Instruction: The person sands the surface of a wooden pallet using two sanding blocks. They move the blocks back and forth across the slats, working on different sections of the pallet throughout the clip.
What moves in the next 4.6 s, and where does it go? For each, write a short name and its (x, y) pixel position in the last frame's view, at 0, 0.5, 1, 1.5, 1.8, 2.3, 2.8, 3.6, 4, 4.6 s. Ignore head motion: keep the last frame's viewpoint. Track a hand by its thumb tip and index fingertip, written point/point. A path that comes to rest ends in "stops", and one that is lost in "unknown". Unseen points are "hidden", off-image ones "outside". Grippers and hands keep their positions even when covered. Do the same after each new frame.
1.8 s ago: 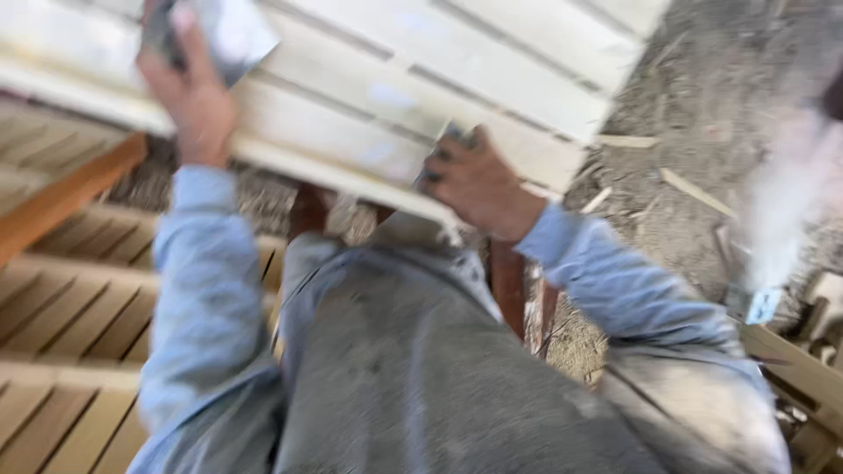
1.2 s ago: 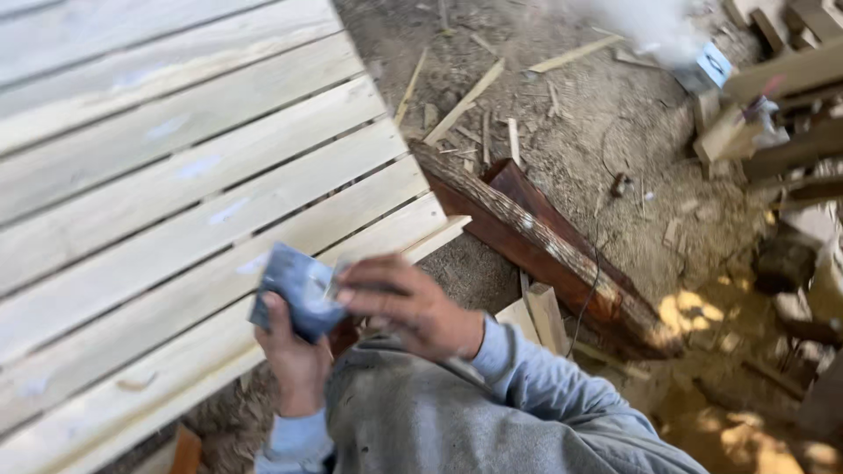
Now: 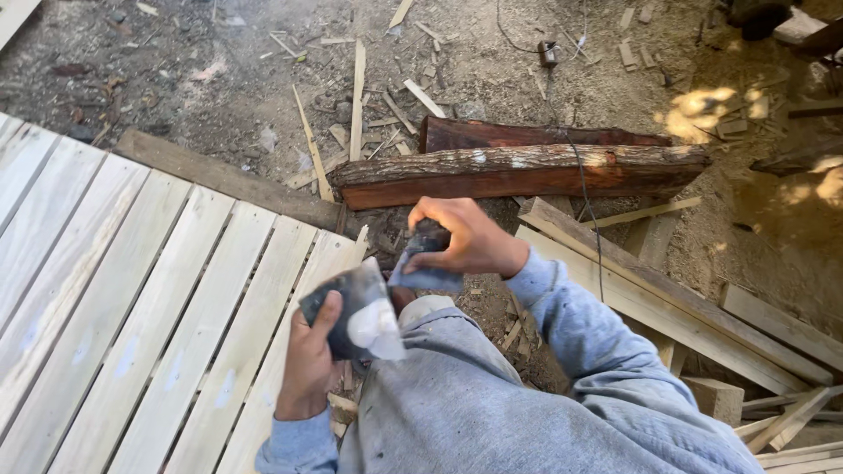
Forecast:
metal scraper plate with putty blob: (353, 313) (390, 249) (357, 255) (338, 248) (347, 270) (310, 272) (320, 278) (272, 331) (223, 345) (293, 310)
plain metal scraper blade: (427, 261) (425, 222) (407, 270) (450, 270) (431, 255) (427, 239) (384, 279) (305, 315) (315, 258) (326, 264)
left hand: (338, 296)/(353, 279) (377, 229)/(388, 211) (358, 246)/(359, 235) (313, 245)/(334, 226) (328, 264)/(340, 249) (282, 264)/(296, 238) (319, 266)/(321, 253) (255, 341)/(263, 318) (195, 348)/(192, 320) (257, 304)/(274, 287)
right hand: (408, 272)/(416, 232) (445, 247)/(403, 243) (420, 297)/(389, 290) (445, 309)/(432, 290) (424, 296)/(401, 275) (416, 292)/(388, 254) (403, 318)/(346, 315) (328, 375)/(282, 346) (336, 304)/(288, 287) (364, 284)/(327, 293)

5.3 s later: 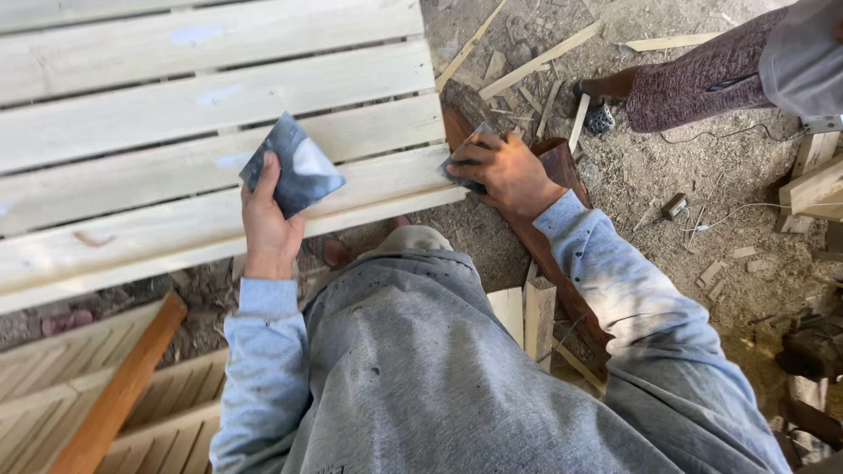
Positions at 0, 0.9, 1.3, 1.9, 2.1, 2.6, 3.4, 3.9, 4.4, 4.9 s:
metal scraper plate with putty blob: (292, 167) (241, 123) (250, 98) (264, 86) (266, 94) (262, 85) (257, 4) outside outside (246, 5)
plain metal scraper blade: (470, 158) (461, 137) (467, 143) (450, 115) (444, 147) (433, 81) (418, 20) (419, 13) outside outside
left hand: (267, 160)/(274, 147) (218, 120)/(234, 103) (259, 100)/(223, 78) (241, 79)/(251, 73) (244, 84)/(250, 74) (239, 81)/(248, 73) outside outside outside outside
right hand: (480, 199)/(453, 173) (458, 161)/(442, 133) (465, 165)/(456, 130) (451, 149)/(428, 116) (449, 165)/(424, 140) (440, 107)/(424, 77) (416, 38)/(410, 5) (422, 17)/(411, 5) outside outside

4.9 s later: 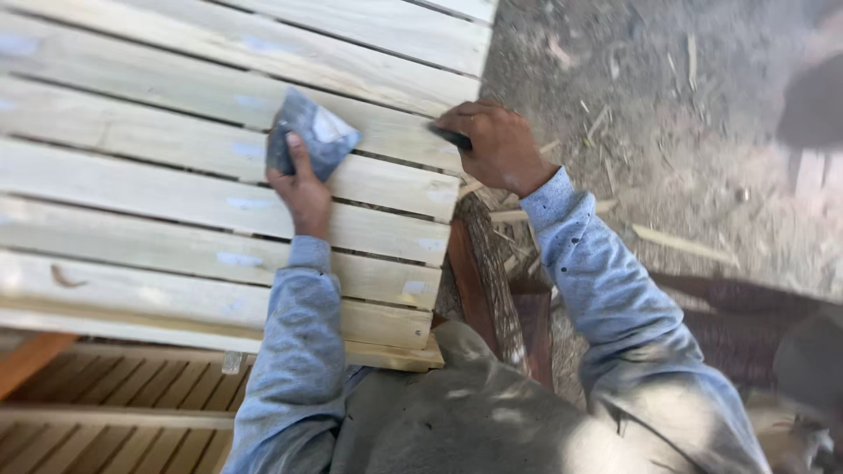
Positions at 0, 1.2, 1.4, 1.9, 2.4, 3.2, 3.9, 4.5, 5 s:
metal scraper plate with putty blob: (311, 136) (285, 160) (331, 155) (435, 188) (496, 189) (370, 85) (372, 96) (378, 105) (378, 102)
plain metal scraper blade: (450, 134) (435, 109) (474, 112) (529, 185) (594, 202) (496, 41) outside (511, 3) outside
left hand: (293, 129)/(293, 113) (256, 158)/(275, 149) (307, 152)/(320, 142) (416, 184)/(419, 171) (496, 168)/(497, 161) (359, 88)/(353, 73) (358, 94)/(351, 84) (364, 101)/(358, 94) (365, 99)/(357, 90)
right hand: (459, 130)/(440, 122) (444, 117)/(420, 87) (492, 134)/(470, 99) (529, 194)/(510, 169) (587, 218)/(572, 203) (505, 52)/(485, 36) (540, 7)/outside (524, 15)/outside outside

